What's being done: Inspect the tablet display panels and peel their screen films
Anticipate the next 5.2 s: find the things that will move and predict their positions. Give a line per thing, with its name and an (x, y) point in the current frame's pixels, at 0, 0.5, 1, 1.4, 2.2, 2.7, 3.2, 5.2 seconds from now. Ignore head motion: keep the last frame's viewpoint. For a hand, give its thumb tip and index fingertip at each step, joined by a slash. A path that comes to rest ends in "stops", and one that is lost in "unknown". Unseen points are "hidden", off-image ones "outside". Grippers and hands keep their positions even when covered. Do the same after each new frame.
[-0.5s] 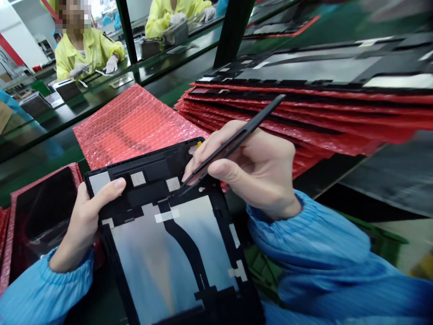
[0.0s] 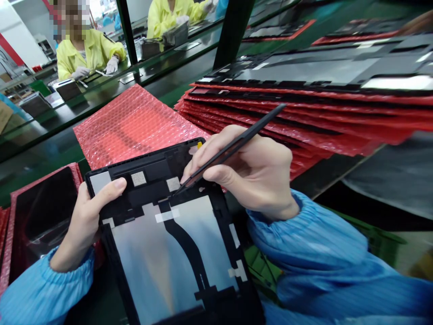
black tablet display panel: (174, 239) (174, 239) (174, 239) (174, 239) (174, 239) (176, 240) (177, 237) (159, 196)
black tweezers: (230, 149) (232, 151) (229, 148) (230, 149) (242, 155) (253, 144) (257, 199) (274, 219)
left hand: (129, 182)/(127, 187) (129, 181)/(126, 184) (129, 181)/(127, 185) (127, 180)/(126, 184) (127, 180)/(124, 183) (127, 180)/(126, 182) (120, 179)/(115, 180) (124, 174)/(116, 173)
right hand: (196, 171)/(198, 169) (204, 170)/(206, 172) (195, 166)/(200, 169) (195, 167)/(200, 169) (198, 177)/(200, 175) (223, 163)/(220, 160) (238, 197)/(231, 214) (236, 228)/(209, 213)

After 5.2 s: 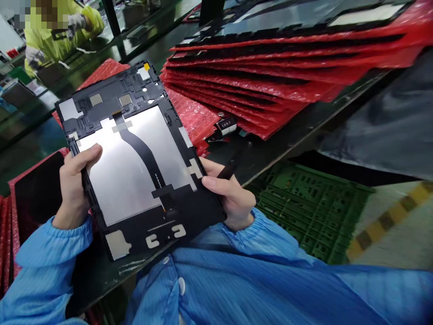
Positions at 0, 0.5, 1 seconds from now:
black tweezers: (231, 166) (225, 176) (218, 181)

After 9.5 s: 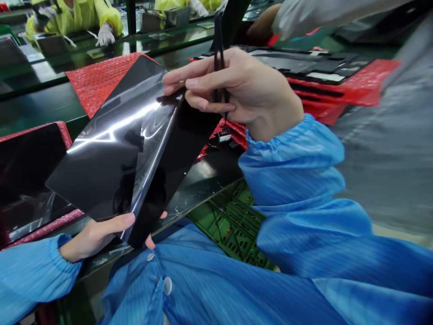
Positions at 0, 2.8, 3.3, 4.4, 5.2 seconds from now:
black tablet display panel: (135, 152) (133, 166) (130, 163) (185, 46) (128, 115)
black tweezers: (219, 63) (228, 223) (311, 173) (317, 29) (202, 106)
red bubble wrap sleeve: (100, 81) (100, 81) (100, 81) (100, 81) (144, 151)
left hand: (137, 214)/(159, 230) (132, 219)/(159, 223) (143, 216)/(169, 220) (93, 127)/(87, 148) (74, 129)/(74, 132)
right hand: (183, 94)/(171, 85) (202, 192)/(143, 199) (251, 152)/(242, 167) (245, 63)/(249, 62) (169, 108)/(177, 116)

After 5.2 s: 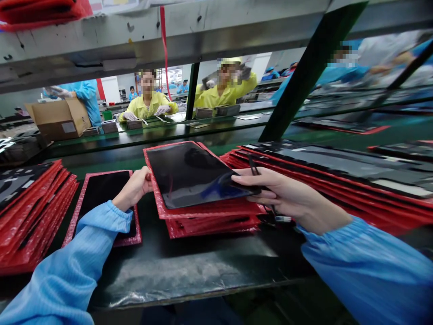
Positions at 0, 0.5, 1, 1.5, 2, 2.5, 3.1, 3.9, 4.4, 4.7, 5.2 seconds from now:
black tablet display panel: (193, 173) (142, 177) (104, 201) (107, 196) stops
black tweezers: (260, 183) (258, 185) (312, 191) (354, 196) (284, 211) (295, 195) (303, 179) (316, 199) (327, 215) (327, 226) (284, 253)
red bubble wrap sleeve: (200, 203) (142, 208) (105, 207) (107, 200) stops
black tablet display panel: hidden (205, 175) (205, 175) (205, 175) (205, 175) (205, 175) (205, 171) (281, 244) (254, 207) (238, 185) (215, 228)
left hand: (152, 174)/(153, 176) (113, 167)/(117, 165) (86, 201)/(86, 195) (85, 192)/(81, 191) (183, 186)/(179, 178) (184, 185)/(170, 195) (187, 188)/(171, 195) (160, 161)/(173, 167) unknown
right hand: (230, 178)/(236, 184) (230, 182)/(221, 186) (266, 183)/(258, 184) (306, 184)/(289, 193) (282, 210)/(269, 194) (273, 183)/(261, 184) (255, 177)/(266, 188) unknown

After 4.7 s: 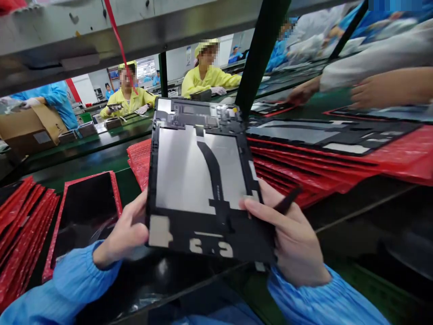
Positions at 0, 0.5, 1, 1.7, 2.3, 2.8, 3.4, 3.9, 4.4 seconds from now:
black tweezers: (286, 204) (258, 235) (258, 235) (260, 241) (262, 243) (270, 247) (268, 242) (265, 242) (259, 235)
black tablet display panel: (206, 179) (194, 223) (191, 222) (185, 224) (184, 222) (183, 220) (185, 221) stops
left hand: (154, 222)/(173, 196) (135, 185)/(153, 185) (142, 190)/(150, 195) (135, 177)/(138, 183) (138, 178)/(134, 187) (135, 181)/(135, 188) (137, 179)/(140, 187) (136, 180)/(133, 190) (134, 179)/(139, 188)
right hand: (237, 199)/(230, 181) (223, 223)/(218, 209) (221, 225)/(215, 213) (223, 235)/(212, 227) (219, 237)/(210, 228) (223, 242)/(218, 232) (221, 237)/(217, 234) (221, 237)/(214, 230) (217, 232)/(210, 227)

